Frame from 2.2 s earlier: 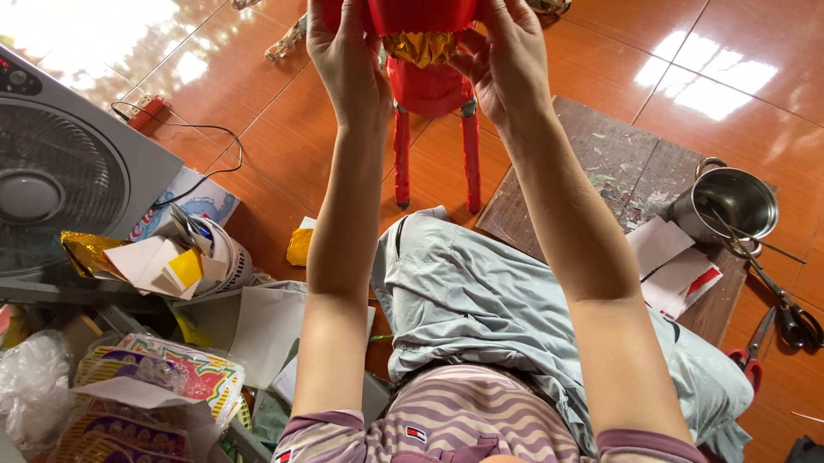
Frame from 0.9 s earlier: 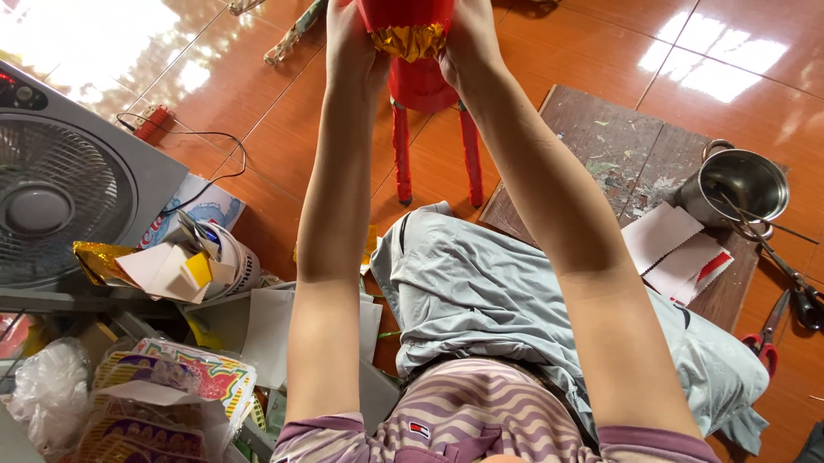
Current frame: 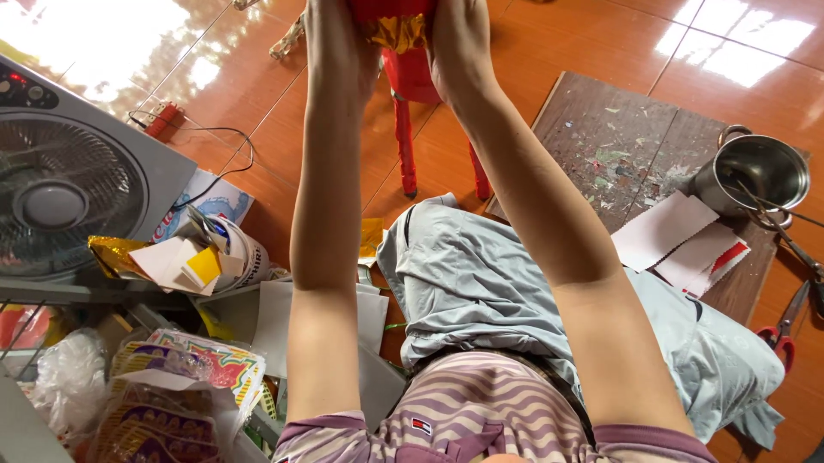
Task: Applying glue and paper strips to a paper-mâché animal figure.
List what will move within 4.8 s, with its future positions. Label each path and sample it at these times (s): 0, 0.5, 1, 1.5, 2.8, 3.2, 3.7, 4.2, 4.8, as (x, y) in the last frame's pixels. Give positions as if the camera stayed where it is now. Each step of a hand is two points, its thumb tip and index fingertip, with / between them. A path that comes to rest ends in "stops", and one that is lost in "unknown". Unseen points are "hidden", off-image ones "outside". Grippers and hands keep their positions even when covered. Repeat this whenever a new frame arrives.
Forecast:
red paper-mâché horse figure: (418, 62) (412, 63) (401, 49) (424, 30) (403, 29) (405, 33) (413, 40) stops
left hand: outside outside outside (392, 57)/(389, 18) (358, 30)/(381, 11) (366, 29)/(375, 14) (348, 27)/(376, 8) (353, 32)/(358, 37) (377, 56)/(394, 52)
right hand: outside outside outside (530, 87)/(489, 93) (611, 247)/(583, 244) (608, 248)/(581, 246) (604, 248)/(581, 247) (600, 251)/(578, 250) (596, 252)/(574, 252)

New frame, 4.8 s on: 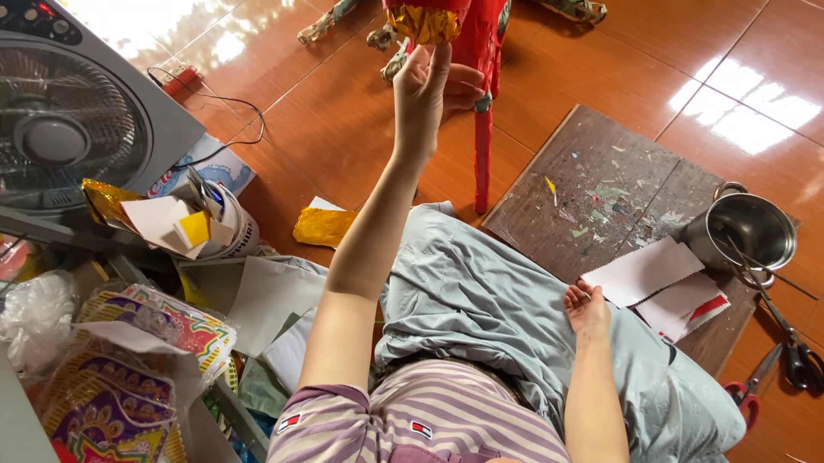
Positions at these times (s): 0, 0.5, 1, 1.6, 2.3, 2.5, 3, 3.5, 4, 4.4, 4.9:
red paper-mâché horse figure: (474, 45) (475, 48) (480, 71) (455, 112) (466, 59) (524, 92) (590, 192) (568, 183) (570, 193) (579, 194) (675, 168)
left hand: (444, 50)/(458, 51) (441, 34)/(460, 29) (435, 44)/(461, 55) (477, 177)/(457, 154) (442, 60)/(441, 60) (455, 82)/(470, 77) (497, 160)/(531, 147) (487, 190)/(498, 166) (488, 223)/(488, 204) (490, 217)/(483, 191) (479, 149)/(470, 138)
right hand: (602, 286)/(581, 283) (603, 286)/(582, 284) (602, 288)/(581, 286) (550, 268)/(539, 268) (562, 261)/(556, 256) (578, 243)/(629, 220) (617, 280)/(624, 278) (611, 284)/(635, 269) (613, 279)/(629, 274) (608, 282)/(634, 272) (607, 263)/(628, 247)

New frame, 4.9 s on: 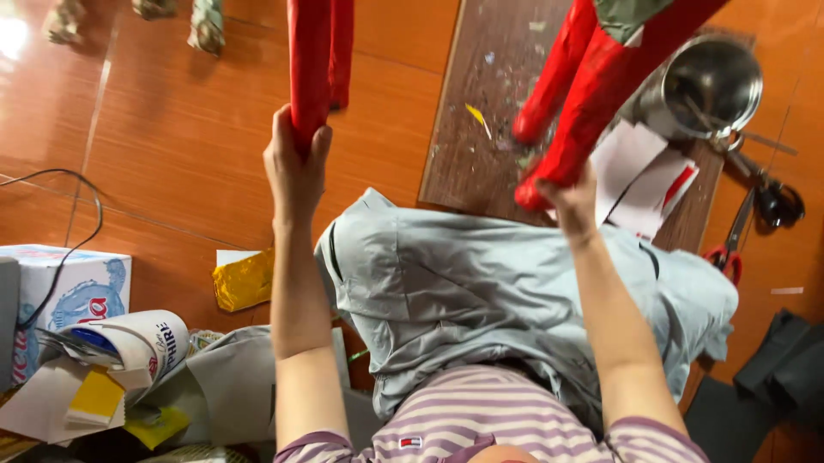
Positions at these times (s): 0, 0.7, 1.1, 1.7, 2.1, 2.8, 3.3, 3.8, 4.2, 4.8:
red paper-mâché horse figure: (579, 51) (409, 35) (391, 26) (364, 7) stops
white paper sheet: hidden hidden hidden hidden hidden hidden hidden hidden (377, 303) (421, 220)
folded stack of white paper: outside outside outside outside (292, 430) (303, 415) (298, 428) (330, 436) (330, 438) (125, 459)
left hand: (326, 126)/(306, 112) (298, 119)/(265, 105) (256, 249)/(245, 242) (274, 366)/(269, 365) (307, 353)/(288, 369) (288, 361)/(274, 364) (268, 369)/(270, 375) (349, 335)/(350, 335) (322, 322)/(313, 316) (103, 403)/(104, 412)
right hand: (535, 183)/(549, 150) (475, 169)/(475, 165) (504, 156)/(488, 155) (474, 200)/(461, 208) (413, 386)/(389, 382) (385, 376)/(361, 374) (380, 369)/(359, 367) (351, 349)/(335, 333) (396, 271)/(377, 272) (456, 210)/(435, 204)

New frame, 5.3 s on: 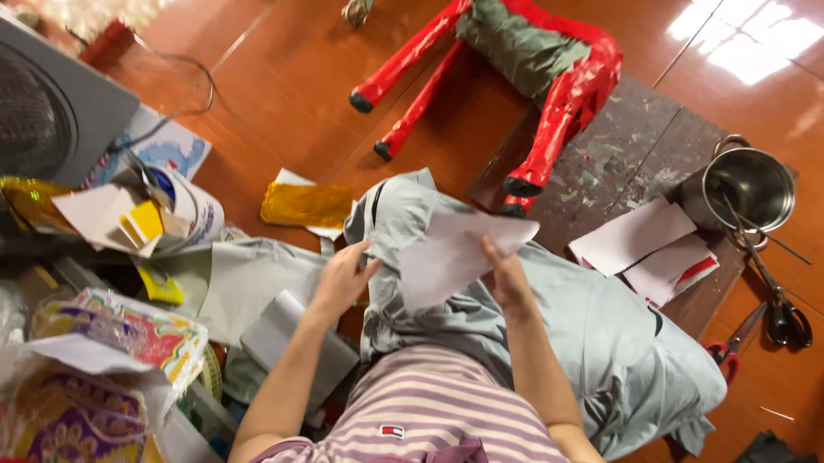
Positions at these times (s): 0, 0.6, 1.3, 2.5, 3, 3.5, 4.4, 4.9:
red paper-mâché horse figure: (534, 45) (534, 45) (534, 45) (534, 45) (534, 45) (534, 45) (534, 45) (512, 38)
white paper sheet: (457, 253) (494, 236) (506, 257) (492, 273) (515, 254) (512, 256) (435, 235) (410, 223)
left hand: (378, 268)/(368, 248) (464, 237)/(467, 228) (498, 274)/(507, 266) (494, 277)/(500, 272) (521, 272)/(506, 212) (486, 270)/(486, 265) (439, 219)/(444, 222) (423, 218)/(418, 224)
right hand: (487, 241)/(475, 233) (527, 253)/(560, 217) (546, 250)/(540, 259) (514, 262)/(518, 249) (530, 247)/(536, 235) (547, 247)/(565, 233) (478, 257)/(476, 240) (528, 195)/(551, 158)

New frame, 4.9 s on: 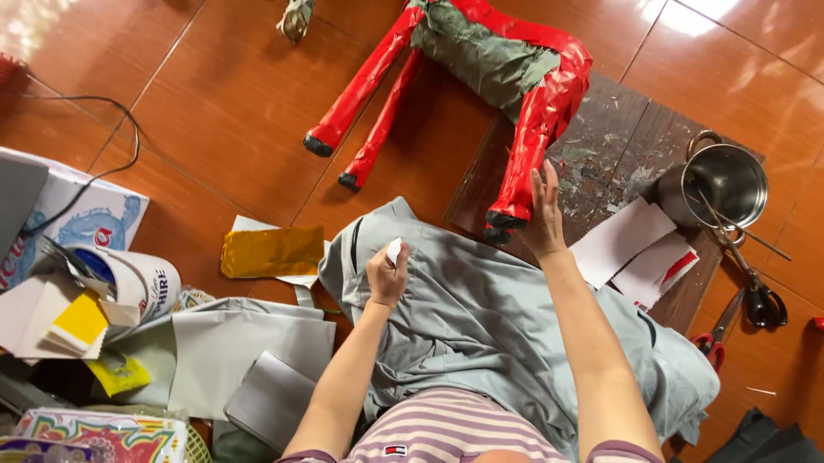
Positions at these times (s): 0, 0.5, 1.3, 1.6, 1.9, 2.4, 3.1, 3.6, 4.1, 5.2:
red paper-mâché horse figure: (492, 58) (519, 74) (725, 164) (637, 147) (649, 152) (647, 148) (614, 145) (633, 146) (637, 139) (761, 147)
white paper sheet: (394, 251) (408, 247) (555, 209) hidden hidden hidden hidden (536, 220) (542, 213) hidden
left hand: (407, 245)/(402, 250) (406, 250)/(403, 227) (540, 218)/(545, 201) (544, 195)/(539, 184) (542, 196)/(542, 191) (532, 200)/(538, 193) (524, 189)/(523, 189) (526, 191)/(525, 189) (532, 185)/(539, 175) (504, 158)/(517, 133)
right hand: (512, 201)/(536, 166) (561, 202)/(599, 167) (638, 267)/(651, 229) (641, 268)/(649, 231) (644, 268)/(651, 231) (633, 268)/(646, 232) (633, 268)/(644, 232) (633, 270)/(646, 234) (627, 272)/(641, 234) (629, 275)/(648, 235)

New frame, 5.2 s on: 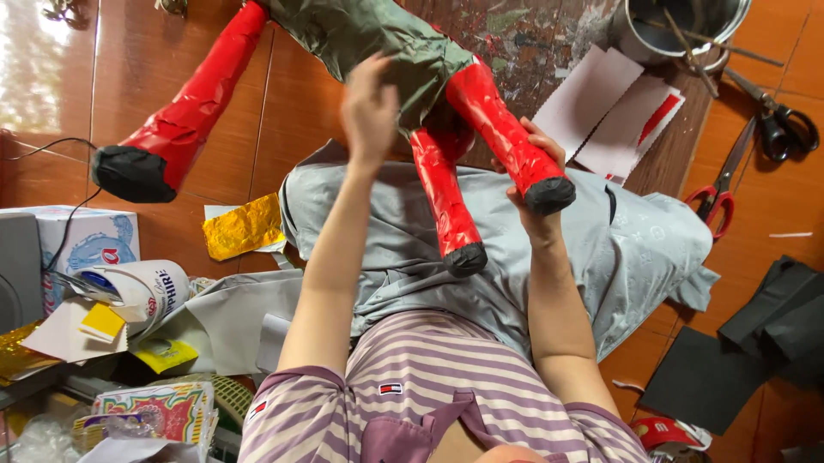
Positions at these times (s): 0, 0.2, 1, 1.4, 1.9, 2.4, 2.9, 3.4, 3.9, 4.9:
red paper-mâché horse figure: (386, 51) (368, 60) (409, 120) (410, 121) (402, 123) (396, 123) (406, 123) (378, 106) (297, 40) (315, 20)
left hand: (383, 91)/(381, 58) (289, 74)/(257, 59) (202, 134)/(198, 129) (196, 102)/(193, 89) (203, 105)/(187, 91) (209, 105)/(200, 94) (191, 105)/(175, 95) (333, 211)/(309, 164) (341, 179)/(338, 167) (478, 276)/(476, 272)
right hand: (509, 193)/(534, 136) (500, 207)/(540, 142) (627, 132)/(624, 77) (640, 124)/(624, 92) (708, 182)/(679, 142) (687, 177)/(655, 139) (679, 122)/(649, 93) (673, 114)/(675, 64) (406, 147)/(399, 118) (624, 171)/(636, 181)

